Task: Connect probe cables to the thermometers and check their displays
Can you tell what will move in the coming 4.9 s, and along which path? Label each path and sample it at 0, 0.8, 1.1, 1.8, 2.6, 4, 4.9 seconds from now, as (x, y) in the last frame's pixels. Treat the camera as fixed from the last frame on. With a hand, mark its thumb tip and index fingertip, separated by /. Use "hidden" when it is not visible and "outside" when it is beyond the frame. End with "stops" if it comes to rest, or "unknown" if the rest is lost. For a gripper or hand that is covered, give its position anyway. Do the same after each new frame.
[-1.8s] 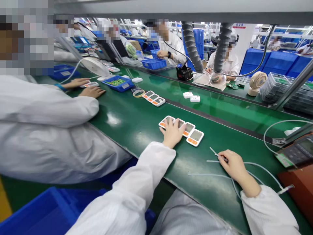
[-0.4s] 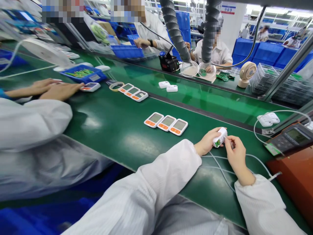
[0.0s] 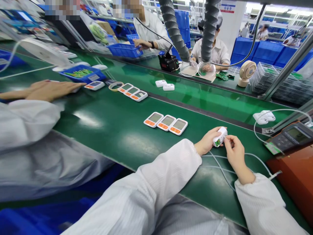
thin grey probe cable: (252, 155) (253, 155) (253, 155) (253, 155) (252, 148) stops
left hand: (223, 134)/(226, 129) (224, 136)/(228, 130) (225, 137)/(228, 131) (226, 138)/(228, 132) (226, 135)/(224, 126) (225, 142)/(224, 125) (225, 141)/(224, 124)
right hand: (226, 139)/(225, 139) (226, 139)/(225, 140) (226, 140)/(225, 141) (225, 141)/(224, 143) (223, 140)/(228, 131) stops

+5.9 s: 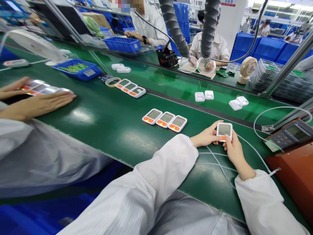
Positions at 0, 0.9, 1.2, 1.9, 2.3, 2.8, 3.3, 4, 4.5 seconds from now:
white and orange digital thermometer: (224, 132) (235, 130) stops
white and orange digital thermometer: (178, 123) (178, 123) (178, 123) (178, 123) (196, 123) (217, 135) (219, 139) (220, 140) (220, 141)
thin grey probe cable: (251, 146) (258, 153) (262, 157) (258, 146) stops
thin grey probe cable: (220, 154) (220, 154) (220, 154) (215, 158) (219, 139) (227, 141) (225, 142) (227, 141) (228, 142)
left hand: (225, 139)/(223, 122) (224, 138)/(224, 125) (223, 151)/(219, 152) (200, 123)/(197, 118) (205, 128)/(201, 117) (219, 124)/(225, 128) (222, 128)/(227, 132) (224, 130)/(229, 132) (225, 131)/(229, 132)
right hand: (225, 135)/(227, 128) (238, 133)/(239, 128) (240, 135)/(243, 126) (213, 159)/(212, 158) (224, 145)/(219, 140) (227, 139)/(223, 136) (225, 141)/(222, 142) (227, 140)/(225, 141) (226, 141)/(225, 143)

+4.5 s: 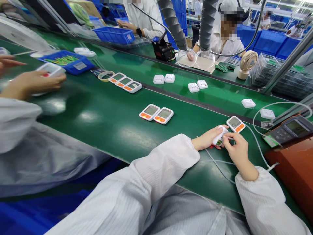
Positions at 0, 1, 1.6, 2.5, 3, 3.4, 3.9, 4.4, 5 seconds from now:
white and orange digital thermometer: (220, 137) (221, 135) (224, 129) stops
thin grey probe cable: (227, 138) (229, 137) (247, 155) stops
left hand: (224, 127)/(228, 128) (226, 130)/(227, 125) (225, 132)/(223, 122) (225, 136)/(224, 122) stops
right hand: (225, 137)/(224, 138) (226, 135)/(225, 136) (223, 135)/(227, 124) stops

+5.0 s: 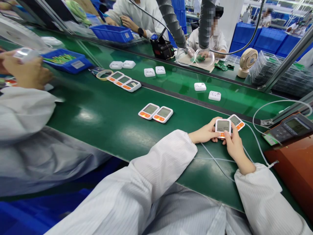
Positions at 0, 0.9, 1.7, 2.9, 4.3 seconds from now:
white and orange digital thermometer: (223, 129) (253, 125) (242, 139) stops
white and orange digital thermometer: (163, 114) (163, 114) (163, 114) (163, 114) (196, 118)
thin grey probe cable: (246, 153) (248, 126) (256, 134) (260, 144) (260, 144)
thin grey probe cable: (219, 167) (219, 167) (219, 167) (234, 172) (240, 147)
left hand: (225, 135)/(223, 120) (226, 137)/(228, 126) (225, 139)/(227, 134) (205, 146)/(202, 149) (202, 115)/(198, 108)
right hand: (225, 132)/(228, 123) (251, 129)/(260, 119) (245, 137)/(247, 134) (214, 153)/(211, 158) (221, 144)/(223, 141)

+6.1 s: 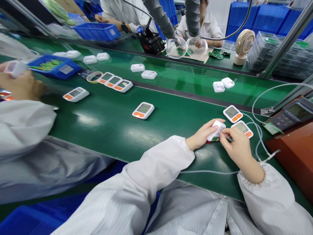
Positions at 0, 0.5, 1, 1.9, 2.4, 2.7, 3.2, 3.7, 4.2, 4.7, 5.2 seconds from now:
white and orange digital thermometer: (216, 131) (216, 132) (216, 132) (216, 131) (211, 126) (217, 126) (219, 126) stops
thin grey probe cable: (227, 137) (227, 138) (226, 138) (226, 136) (240, 149) hidden hidden hidden hidden hidden hidden
left hand: (220, 127)/(224, 122) (221, 127)/(225, 123) (221, 128)/(225, 123) (219, 125)/(224, 121) (220, 125)/(211, 111) (219, 125)/(217, 111) (222, 135)/(220, 113) (222, 135)/(221, 115) stops
right hand: (223, 133)/(221, 136) (222, 134)/(221, 138) (222, 134)/(222, 138) (222, 132)/(221, 135) (210, 140)/(215, 123) (220, 132)/(222, 120) (221, 130)/(222, 120) (225, 128)/(222, 120) stops

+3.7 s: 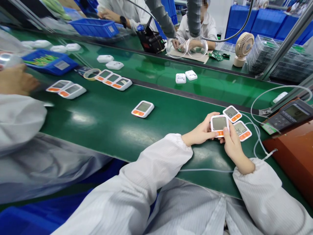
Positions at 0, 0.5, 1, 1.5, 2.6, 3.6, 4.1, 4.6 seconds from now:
white and orange digital thermometer: (220, 126) (220, 126) (219, 126) (219, 126) (220, 126) (206, 140) (201, 129) (207, 122)
left hand: (221, 135)/(220, 115) (222, 134)/(220, 115) (222, 134)/(220, 115) (222, 134)/(220, 116) (222, 134)/(220, 116) (217, 126)/(215, 128) (206, 110)/(200, 119) (208, 107)/(205, 114)
right hand: (224, 128)/(221, 120) (223, 127)/(221, 120) (223, 127)/(221, 120) (223, 127)/(221, 120) (222, 127)/(221, 120) (208, 142)/(207, 132) (208, 143)/(210, 138) (200, 166)/(203, 166)

